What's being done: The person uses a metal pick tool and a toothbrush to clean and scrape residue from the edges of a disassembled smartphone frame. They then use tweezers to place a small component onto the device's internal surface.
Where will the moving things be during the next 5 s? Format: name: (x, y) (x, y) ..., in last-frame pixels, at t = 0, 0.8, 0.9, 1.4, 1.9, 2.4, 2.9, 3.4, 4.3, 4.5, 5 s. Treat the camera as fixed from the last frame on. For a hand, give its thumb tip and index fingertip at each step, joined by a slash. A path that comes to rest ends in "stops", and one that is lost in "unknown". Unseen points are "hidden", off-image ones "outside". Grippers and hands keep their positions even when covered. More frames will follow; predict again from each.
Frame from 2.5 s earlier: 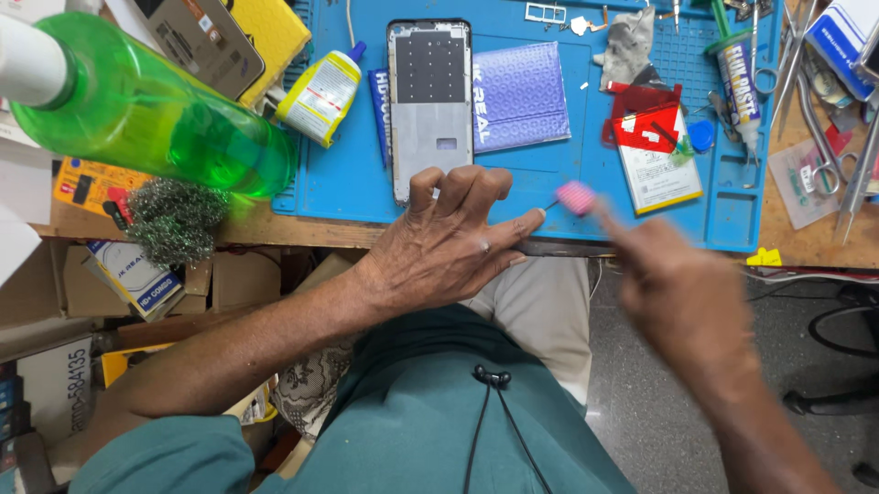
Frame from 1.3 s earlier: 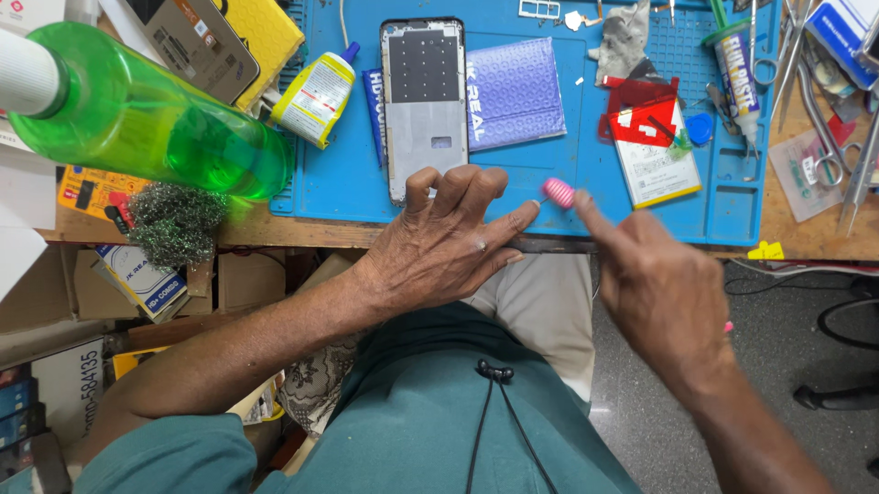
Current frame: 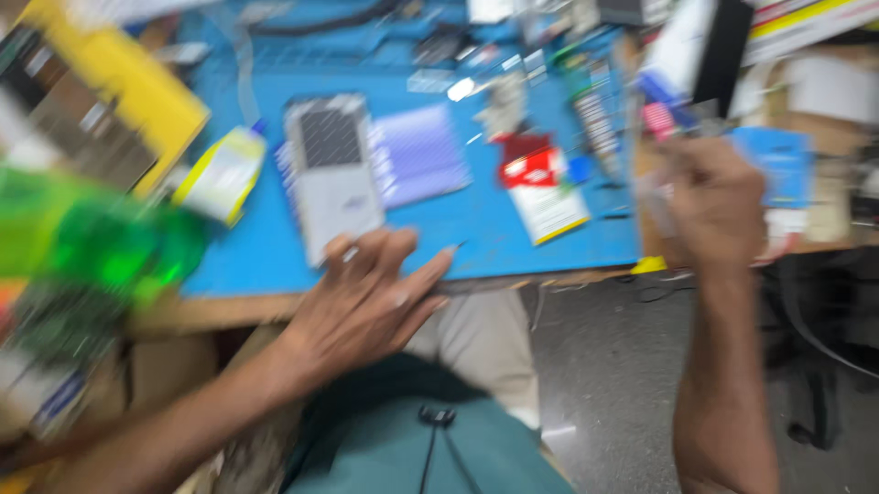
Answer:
pink toothbrush with white dots: (691, 185) (671, 177) stops
long metal tweezers: (713, 166) (713, 166) (713, 166) (698, 163) (659, 226) (585, 247) (578, 253) (577, 252) (570, 280) (574, 278) (572, 273)
right hand: (671, 157)/(665, 145) (725, 134)/(725, 114) (754, 147)/(753, 128) (725, 200)/(737, 176) (614, 226)/(634, 205) (491, 255)/(531, 239) (485, 255)/(528, 247) (484, 251)/(527, 243) (479, 265)/(524, 258) (485, 260)/(528, 258) (481, 261)/(523, 252)

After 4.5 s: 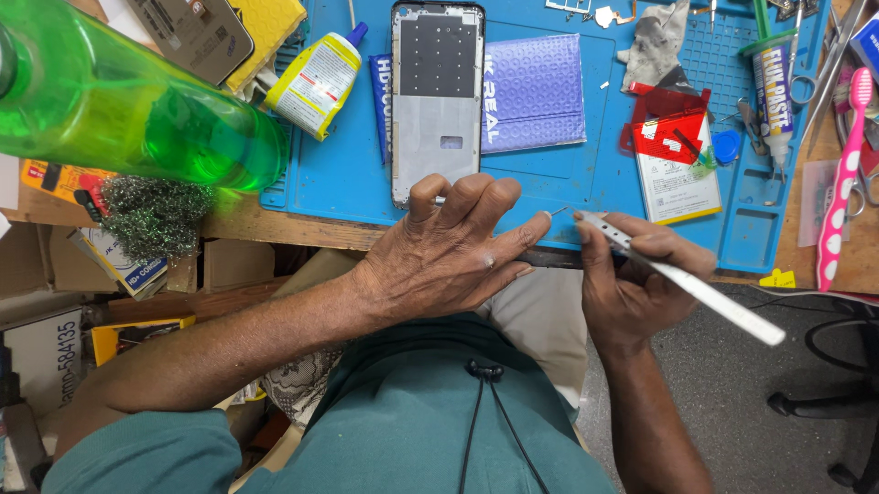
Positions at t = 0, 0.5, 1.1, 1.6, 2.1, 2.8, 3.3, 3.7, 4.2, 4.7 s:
long metal tweezers: (676, 276) (674, 271) (680, 264) (680, 264) (680, 262) (679, 261) (687, 253) (746, 228) (603, 210) (600, 203)
right hand: (590, 232)/(648, 243) (586, 233)/(645, 235) (590, 229)/(644, 236) (590, 229)/(644, 234) (590, 228)/(643, 234) (590, 226)/(644, 232) (597, 220)/(650, 229) (673, 205)/(692, 209) (573, 212)/(576, 191) (573, 217)/(579, 206)

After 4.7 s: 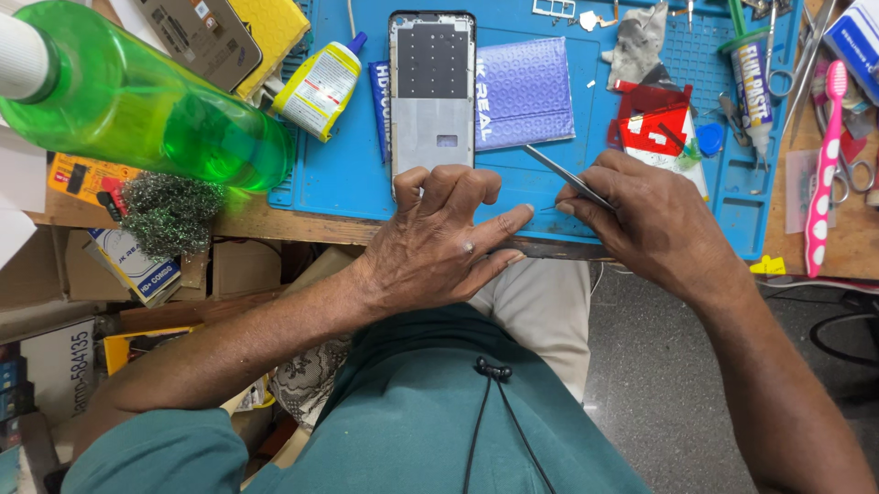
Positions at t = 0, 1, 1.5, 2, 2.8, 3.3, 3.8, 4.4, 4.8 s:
long metal tweezers: (591, 193) (721, 202) (672, 232) (672, 232) (679, 225) (671, 229) (670, 240) (669, 233) (669, 232)
right hand: (567, 210)/(573, 198) (702, 191)/(688, 192) (589, 223)/(618, 214) (586, 224)/(617, 209) (589, 220)/(616, 213) (584, 221)/(611, 216) stops

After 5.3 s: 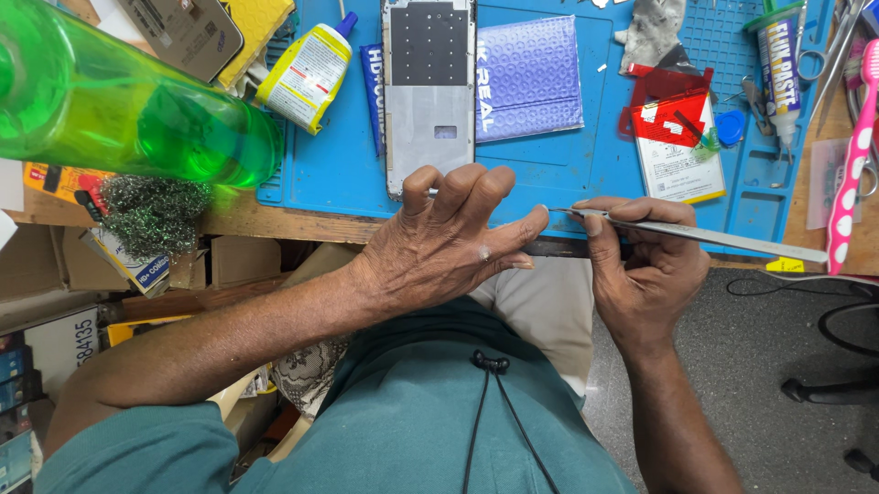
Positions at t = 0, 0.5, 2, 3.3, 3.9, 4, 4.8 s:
long metal tweezers: (698, 235) (691, 246) (738, 116) stops
tiny thin black strip component: (556, 209) (556, 209) (537, 226) (596, 182) (472, 252) (461, 257) (500, 148)
disassembled smartphone frame: (430, 92) (430, 92) (430, 92) (443, 118) (456, 133) (468, 130) (426, 62)
purple bubble-wrap pouch: (477, 81) (477, 81) (477, 81) (485, 111) (501, 134) (499, 135) (490, 97)
left hand: (528, 271)/(536, 215) (527, 271)/(537, 215) (519, 238)/(518, 216) outside outside outside (478, 158)/(474, 136)
right hand: (594, 219)/(623, 215) (590, 224)/(621, 217) (554, 245)/(557, 216) (610, 193)/(614, 178) (488, 266)/(491, 248) (477, 272)/(481, 253) (519, 185)/(516, 167)

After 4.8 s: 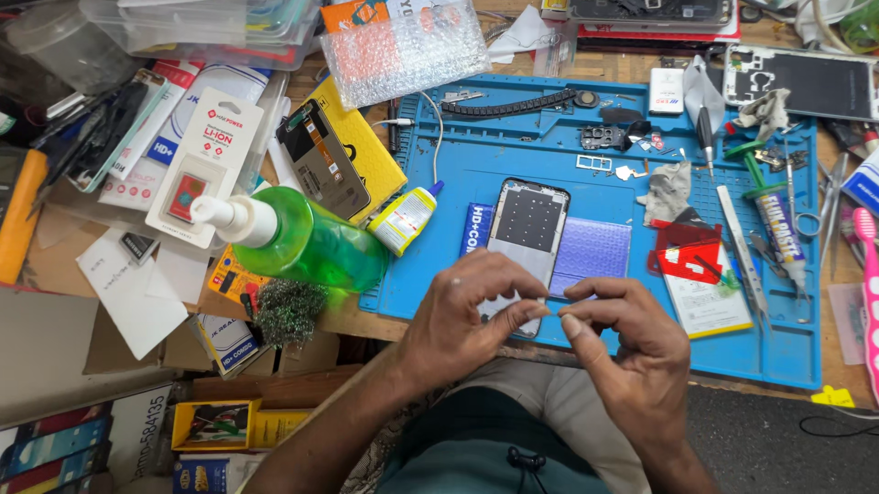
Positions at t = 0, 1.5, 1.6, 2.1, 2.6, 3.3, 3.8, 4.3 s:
tiny thin black strip component: (558, 301) (538, 261) (543, 252) (538, 197) stops
left hand: (543, 309)/(540, 293) (527, 262)/(521, 265) (518, 245)/(514, 223) (519, 225)/(510, 170) (520, 223)/(516, 176) (522, 227)/(520, 183) stops
right hand: (571, 325)/(569, 313) (547, 269)/(554, 256) (553, 258)/(562, 247) (551, 204)/(556, 193) stops

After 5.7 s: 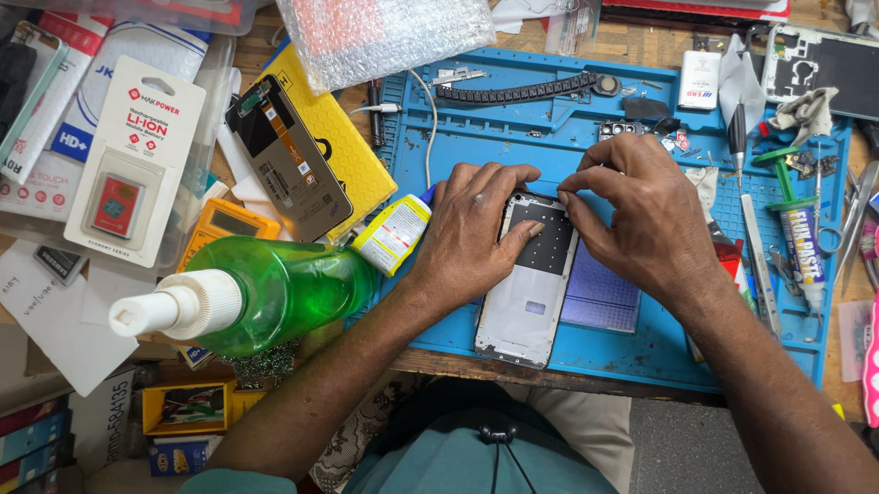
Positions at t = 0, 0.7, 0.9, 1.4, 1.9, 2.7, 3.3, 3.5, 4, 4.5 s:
tiny thin black strip component: (554, 196) (546, 195) (544, 195) (538, 195) (536, 195) hidden hidden hidden hidden hidden
right hand: (569, 201)/(573, 193) (556, 206)/(563, 197) (557, 205)/(561, 195) (547, 203)/(553, 195) (545, 202)/(552, 195) (577, 240)/(574, 212) (560, 211)/(565, 201) stops

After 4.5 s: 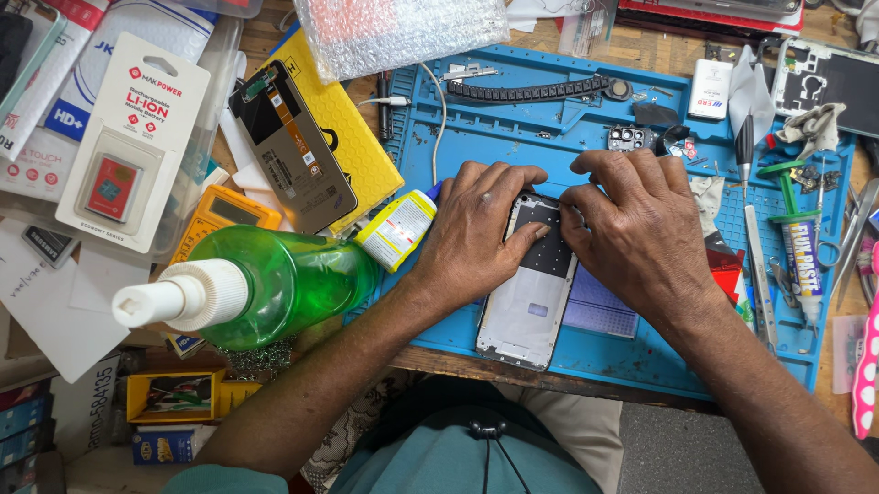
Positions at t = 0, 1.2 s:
right hand: (567, 210)/(576, 204) (651, 254)/(650, 240)

